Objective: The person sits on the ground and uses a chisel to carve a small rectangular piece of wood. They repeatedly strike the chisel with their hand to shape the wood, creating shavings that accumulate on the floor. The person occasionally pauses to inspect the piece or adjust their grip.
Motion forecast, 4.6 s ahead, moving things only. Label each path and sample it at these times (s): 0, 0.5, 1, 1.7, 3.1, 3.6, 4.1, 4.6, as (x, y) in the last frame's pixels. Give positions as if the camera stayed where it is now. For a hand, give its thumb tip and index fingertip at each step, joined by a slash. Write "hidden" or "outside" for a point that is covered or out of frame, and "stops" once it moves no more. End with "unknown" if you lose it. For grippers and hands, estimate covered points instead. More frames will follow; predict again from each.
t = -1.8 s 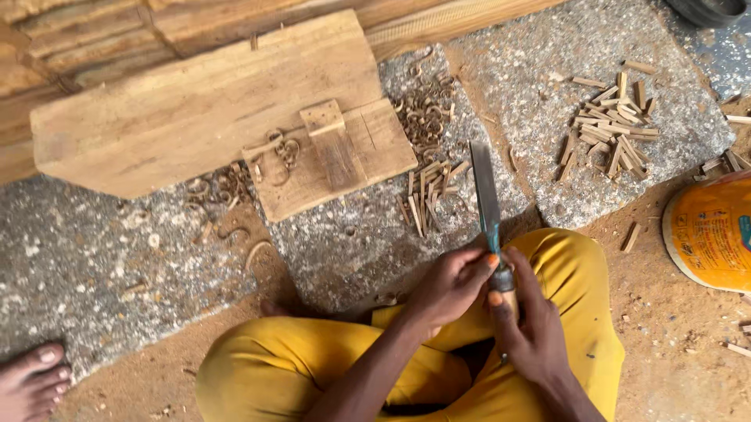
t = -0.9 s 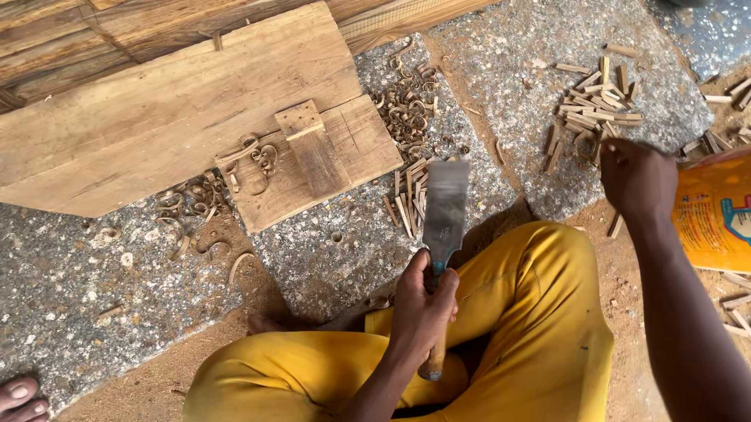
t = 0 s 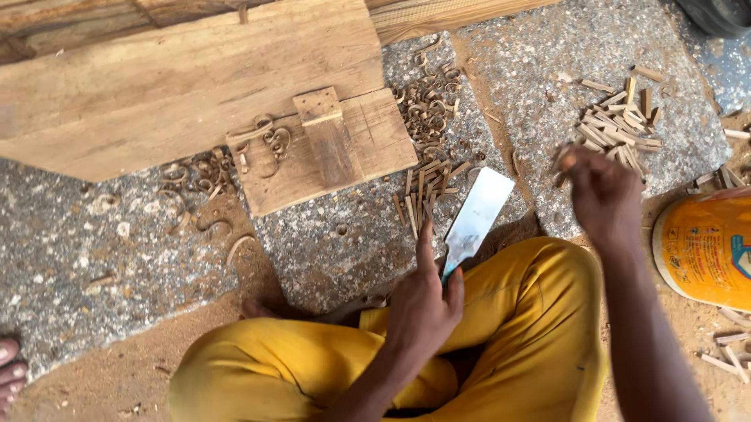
wide chisel with wooden handle: (449, 267) (413, 254) (406, 239) (448, 232) (417, 237) (404, 240) (399, 249) (373, 252)
small rectangular wooden stick: (562, 171) (457, 275) (405, 237) (328, 180) (321, 135) stops
left hand: (455, 273)/(423, 230) (448, 275)/(458, 247) (446, 276)/(439, 261) (311, 176)/(308, 156) (308, 163)/(323, 144) (310, 172)/(324, 143) (310, 164)/(323, 140) (319, 177)/(322, 142)
right hand: (574, 161)/(564, 161) (466, 268)/(450, 262) (444, 302)/(421, 311) (475, 278)/(435, 282) (445, 277)/(418, 288) (402, 297)/(408, 266) (401, 305)/(420, 269) (378, 303)/(385, 253)

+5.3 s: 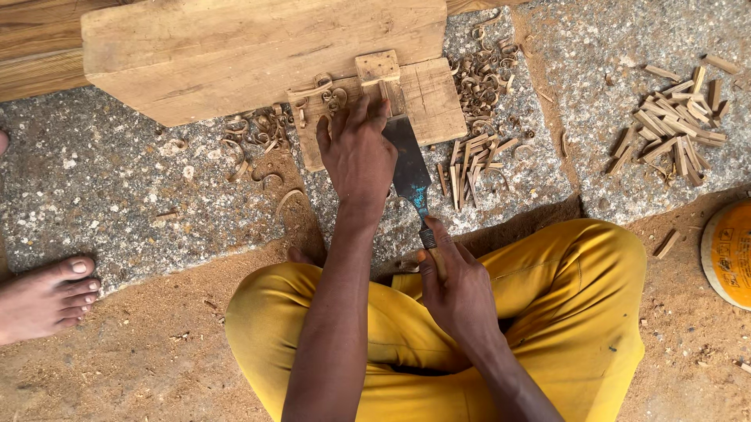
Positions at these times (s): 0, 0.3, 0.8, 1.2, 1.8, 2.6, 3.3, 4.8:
wide chisel with wooden handle: (422, 209) (422, 208) (422, 206) (421, 206) (421, 204) (422, 204) (396, 140) (421, 172)
left hand: (375, 138)/(384, 106) (375, 137)/(382, 105) (375, 137)/(382, 105) (374, 137)/(382, 105) (374, 137)/(382, 105) (374, 136)/(381, 104) (417, 178)/(415, 154) (376, 158)/(341, 98)
right hand: (421, 255)/(431, 213) (420, 257)/(430, 214) (421, 255)/(430, 215) (420, 255)/(430, 213) (420, 254)/(430, 213) (422, 257)/(430, 214) (419, 252)/(420, 233) (417, 219)/(430, 179)

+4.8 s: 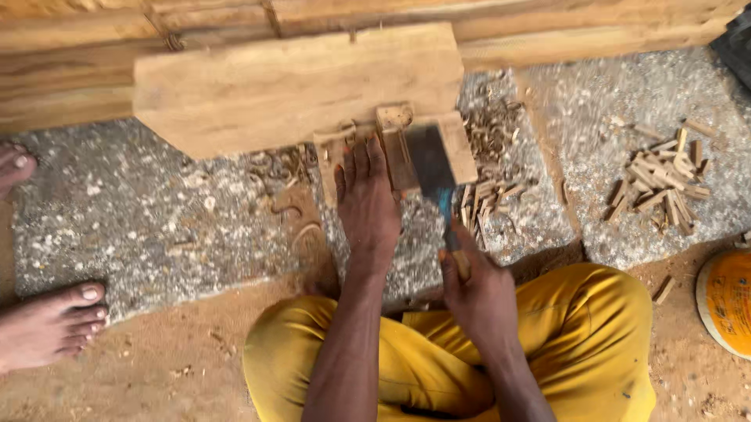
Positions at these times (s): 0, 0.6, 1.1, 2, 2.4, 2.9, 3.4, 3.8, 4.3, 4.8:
wide chisel with wooden handle: (446, 206) (490, 228) (460, 234) (440, 222) (426, 203) (420, 188) (483, 244) (468, 240) stops
small rectangular wooden stick: (404, 147) (404, 147) (405, 138) (396, 131) (396, 131) (400, 137) (404, 143) (410, 141) (408, 133) (405, 136)
left hand: (394, 190)/(366, 135) (409, 191)/(379, 133) (411, 195)/(405, 136) (400, 221)/(416, 169) (381, 193)/(406, 150) (406, 193)/(378, 134) (417, 190)/(390, 128) (419, 167)/(407, 134) (410, 161)/(413, 142) (399, 174)/(404, 146)
right hand: (441, 250)/(454, 213) (487, 266)/(501, 238) (461, 280)/(470, 247) (444, 266)/(449, 231) (427, 247)/(432, 213) (418, 225)/(422, 190) (480, 287)/(487, 258) (466, 280)/(476, 256) stops

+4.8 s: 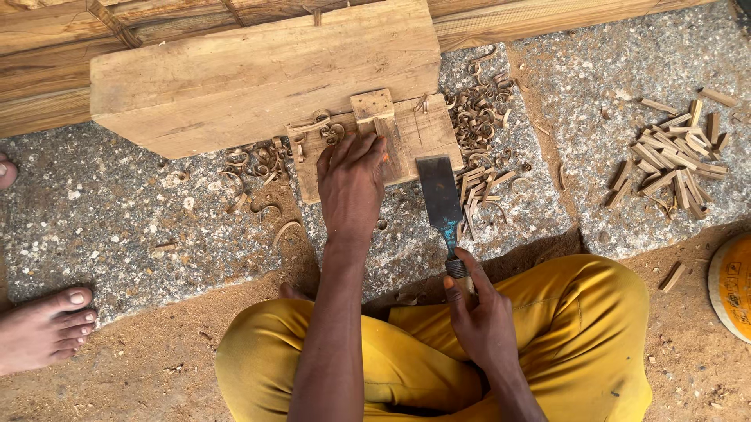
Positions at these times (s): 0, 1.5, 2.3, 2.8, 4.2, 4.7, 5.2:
wide chisel with wooden handle: (449, 239) (418, 236) (415, 233) (411, 225) (430, 231) (425, 228) (423, 226)
left hand: (377, 170)/(380, 141) (373, 173)/(379, 141) (370, 172)/(377, 140) (410, 208)/(407, 175) (361, 171)/(382, 131) (380, 172)/(383, 138) (377, 173)/(382, 136)
right hand: (447, 282)/(459, 253) (421, 288)/(429, 248) (418, 284)/(426, 246) (423, 279)/(429, 239) (433, 279)/(442, 246) (427, 275)/(434, 239) (426, 275)/(432, 239)

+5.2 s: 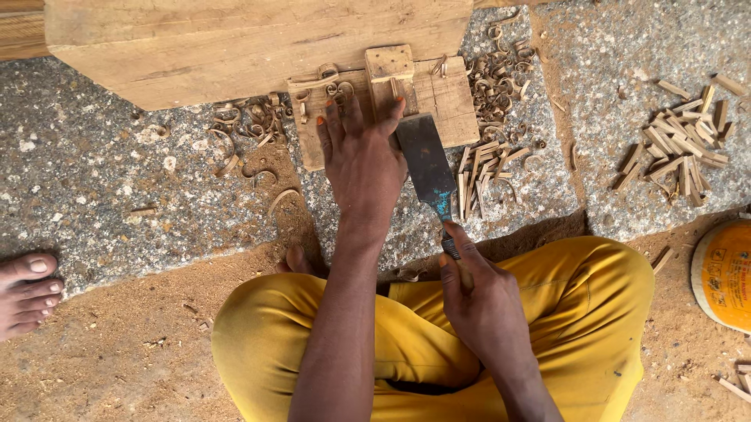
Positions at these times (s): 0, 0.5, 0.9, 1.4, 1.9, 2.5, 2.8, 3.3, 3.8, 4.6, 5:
wide chisel with wooden handle: (442, 210) (426, 191) (421, 171) (453, 225) (445, 215) (435, 208) (431, 204) (421, 166) (457, 214) (436, 199) (421, 166)
left hand: (388, 146)/(398, 104) (395, 167)/(415, 137) (396, 172)/(384, 94) (379, 157)/(399, 105) (384, 147)/(397, 111) (387, 177)/(413, 145) (390, 165)/(413, 139) (374, 153)/(398, 103) (375, 142)/(381, 89) (390, 156)/(411, 130) (377, 144)/(399, 108)
right hand: (443, 263)/(451, 225) (423, 239)/(428, 199) (425, 225)/(427, 187) (452, 276)/(462, 238) (445, 267)/(452, 227) (439, 259)/(443, 218) (431, 254)/(435, 214) (418, 219)/(423, 180) (455, 268)/(466, 230) (433, 247)/(439, 206) (419, 215)/(425, 177)

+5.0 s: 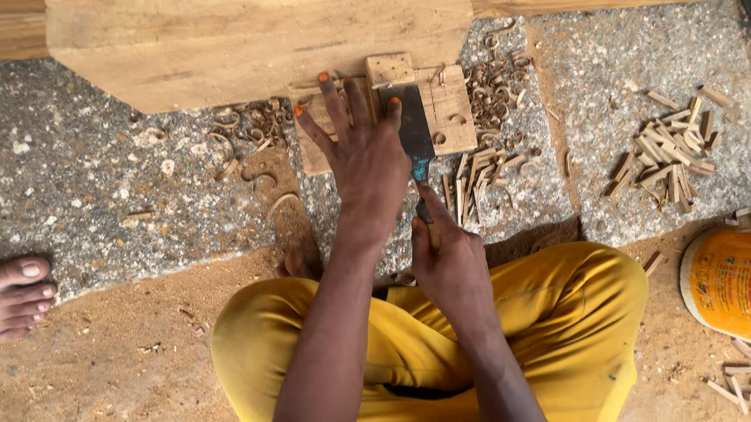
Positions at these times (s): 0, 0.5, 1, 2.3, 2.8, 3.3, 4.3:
wide chisel with wooden handle: (420, 173) (453, 217) (445, 217) (418, 179) (421, 186) (443, 224) (440, 194)
small rectangular wooden stick: (396, 99) (398, 103) (402, 101) (395, 117) stops
left hand: (376, 150)/(398, 114) (383, 135)/(405, 104) (374, 144)/(401, 116) (379, 143)/(405, 116) (383, 171)/(377, 105) (390, 172)/(366, 93) (382, 171)/(364, 99)
right hand: (418, 223)/(425, 185) (454, 272)/(464, 234) (446, 271)/(454, 231) (415, 223)/(421, 184) (415, 230)/(422, 187) (441, 277)/(451, 238) (445, 247)/(446, 210)

